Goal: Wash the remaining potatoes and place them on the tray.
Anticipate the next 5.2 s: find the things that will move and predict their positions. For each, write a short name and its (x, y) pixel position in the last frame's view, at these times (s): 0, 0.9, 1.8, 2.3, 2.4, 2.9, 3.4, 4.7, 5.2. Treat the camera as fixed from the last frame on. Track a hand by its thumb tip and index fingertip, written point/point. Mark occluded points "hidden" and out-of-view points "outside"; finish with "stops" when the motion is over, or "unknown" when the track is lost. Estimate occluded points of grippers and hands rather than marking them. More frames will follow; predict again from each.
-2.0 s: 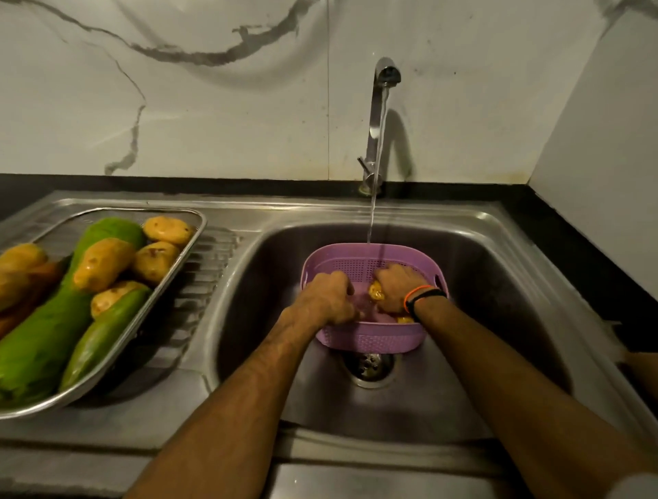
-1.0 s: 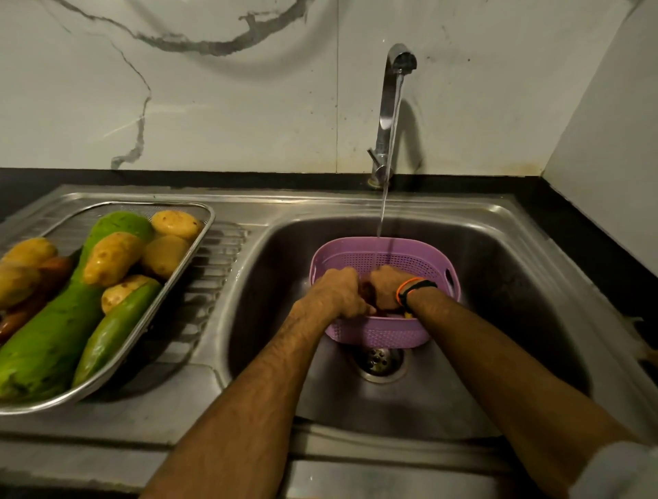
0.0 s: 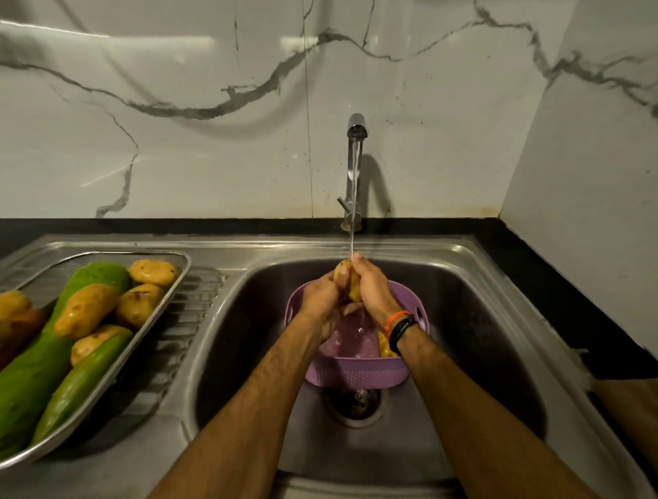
round yellow potato: (347, 278) (332, 265) (338, 271) (340, 273) (342, 274) (347, 277) (349, 278) (347, 281) (338, 270)
left hand: (348, 271)/(358, 269) (340, 275)/(348, 263) (343, 279)/(354, 272) (350, 276)/(347, 263) (351, 278)/(350, 264) (347, 280)/(347, 273) (348, 279)/(355, 281) (344, 287)/(354, 274) (344, 283)/(356, 272)
right hand: (355, 257)/(340, 265) (339, 249)/(329, 255) (343, 247)/(330, 260) (345, 250)/(337, 269) (340, 259)/(339, 271) (349, 259)/(349, 258) (349, 254)/(342, 263) (336, 259)/(327, 264) (342, 254)/(337, 264)

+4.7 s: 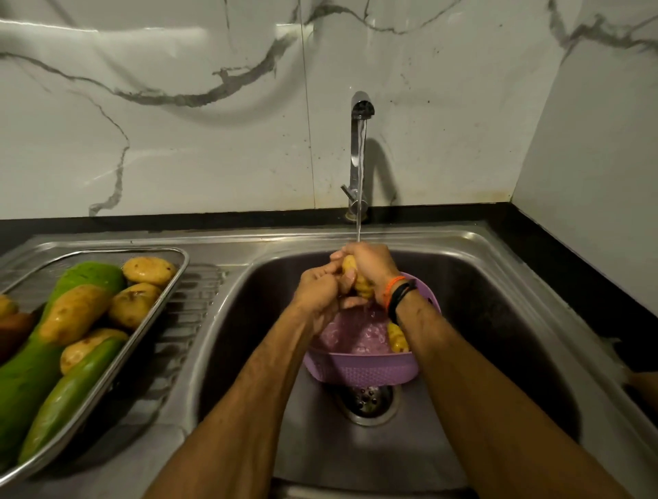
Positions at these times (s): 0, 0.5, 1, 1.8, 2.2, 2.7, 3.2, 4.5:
round yellow potato: (355, 274) (344, 263) (350, 270) (346, 261) (344, 262) (335, 260) (349, 274) (344, 262)
left hand: (351, 281)/(362, 266) (352, 276)/(364, 264) (363, 275)/(351, 253) (356, 262)/(352, 252) (347, 266)/(344, 249) (343, 264)/(340, 253) (347, 274)/(356, 258) (351, 271)/(339, 243)
right hand: (342, 251)/(332, 256) (348, 245)/(343, 256) (344, 251)/(345, 266) (353, 236)/(339, 250) (358, 242)/(344, 244) (339, 241)/(329, 246) (347, 249)/(341, 253) (362, 243)/(349, 251)

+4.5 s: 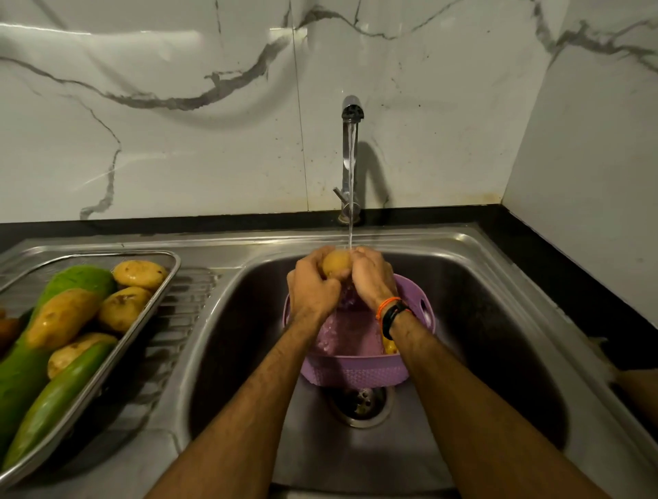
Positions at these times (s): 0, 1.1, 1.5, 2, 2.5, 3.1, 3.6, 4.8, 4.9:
round yellow potato: (336, 264) (340, 269) (337, 267) (351, 273) (351, 286) (316, 292) (287, 308) (234, 283) (210, 285)
left hand: (343, 273)/(332, 245) (349, 280)/(343, 253) (346, 278)/(343, 256) (352, 270)/(350, 267) (296, 261)/(340, 281) (325, 254)/(332, 278) (295, 324)/(294, 312) (246, 312)/(235, 285) (230, 316)/(214, 284)
right hand: (355, 245)/(341, 253) (339, 250)/(333, 256) (343, 249)/(336, 256) (358, 250)/(345, 256) (374, 258)/(348, 276) (346, 263)/(329, 278) (319, 336)/(326, 336) (280, 343)/(282, 321) (248, 332)/(249, 305)

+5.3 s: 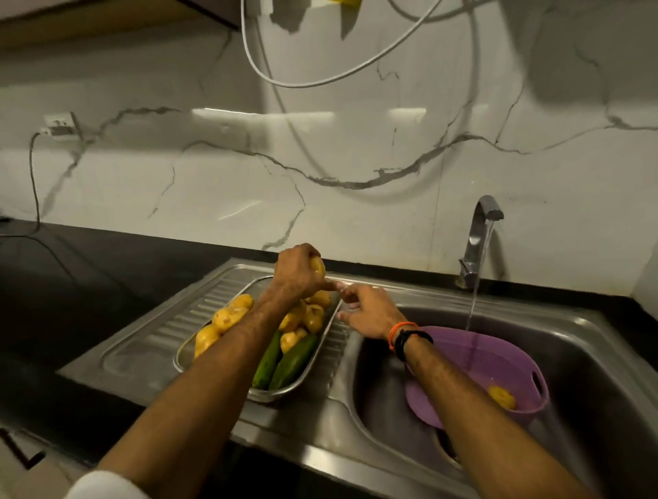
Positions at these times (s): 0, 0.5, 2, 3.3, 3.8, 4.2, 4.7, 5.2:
round yellow potato: (316, 268) (323, 294) stops
oblong yellow potato: (501, 397) (501, 397) hidden (462, 317) (469, 320) (460, 314) (459, 315) (469, 324)
left hand: (343, 283)/(318, 254) (324, 312)/(322, 275) (461, 392)/(449, 361) (466, 333)/(460, 315) (471, 336)/(465, 313) (461, 329)/(459, 311) (462, 332)/(459, 313) (468, 332)/(474, 316)
right hand: (338, 311)/(340, 297) (345, 316)/(341, 295) (490, 393)/(483, 383) (467, 310)/(454, 314) (475, 305)/(458, 314) (464, 302)/(449, 309) (465, 303)/(451, 307) (468, 299)/(448, 310)

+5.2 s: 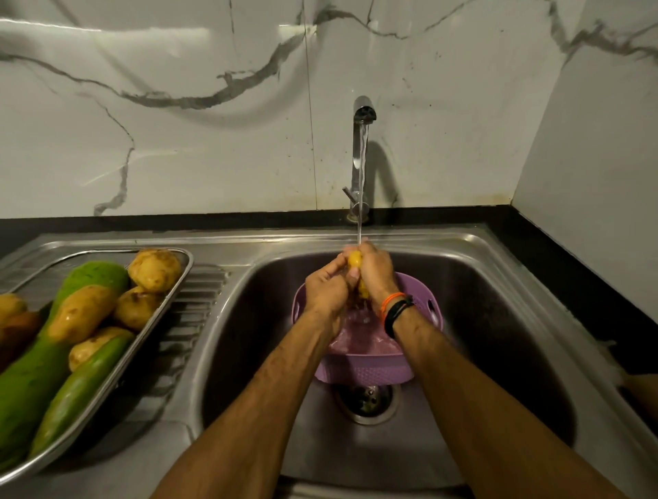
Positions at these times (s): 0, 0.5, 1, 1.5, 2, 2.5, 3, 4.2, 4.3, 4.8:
left hand: (358, 277)/(362, 257) (354, 271)/(352, 256) (347, 268)/(349, 252) (346, 267)/(341, 260) (352, 268)/(349, 255) (353, 281)/(359, 255) (351, 283)/(358, 262) (355, 268)/(354, 253) (357, 269)/(353, 253) (358, 281)/(350, 252)
right hand: (355, 237)/(337, 254) (353, 239)/(337, 253) (345, 255)/(346, 258) (358, 251)/(357, 249) (357, 245)/(342, 255) (359, 237)/(347, 249) (355, 242)/(342, 253) (355, 259)/(349, 255) (356, 258)/(349, 250) (350, 253)/(344, 246)

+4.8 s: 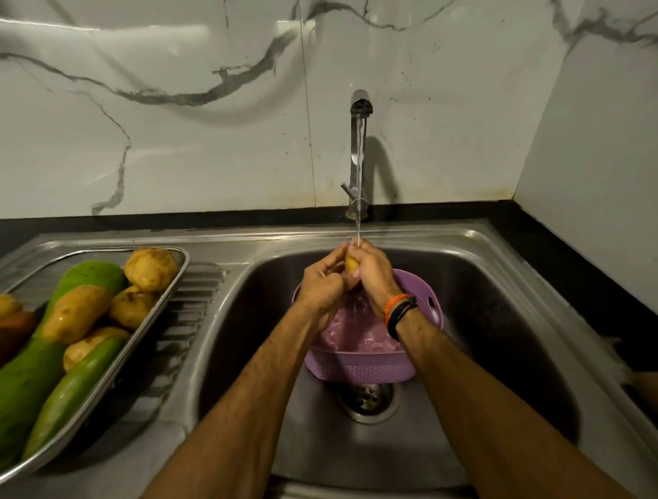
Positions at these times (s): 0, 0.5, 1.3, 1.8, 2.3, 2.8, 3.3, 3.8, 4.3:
oblong yellow potato: (352, 265) (350, 262) (358, 264) (348, 259) (349, 267) (348, 272) (348, 268) (352, 268) (361, 280)
left hand: (357, 278)/(349, 249) (353, 282)/(349, 249) (362, 285)/(360, 251) (358, 279)/(337, 249) (349, 268)/(341, 264) (357, 275)/(353, 256) (364, 275)/(357, 260) (361, 272)/(343, 264) (351, 274)/(349, 269)
right hand: (349, 250)/(343, 243) (348, 247)/(340, 242) (354, 248)/(341, 245) (339, 263)/(335, 259) (351, 249)/(348, 251) (350, 249)/(338, 254) (351, 243)/(337, 252) (360, 243)/(347, 250) (360, 271)/(359, 271)

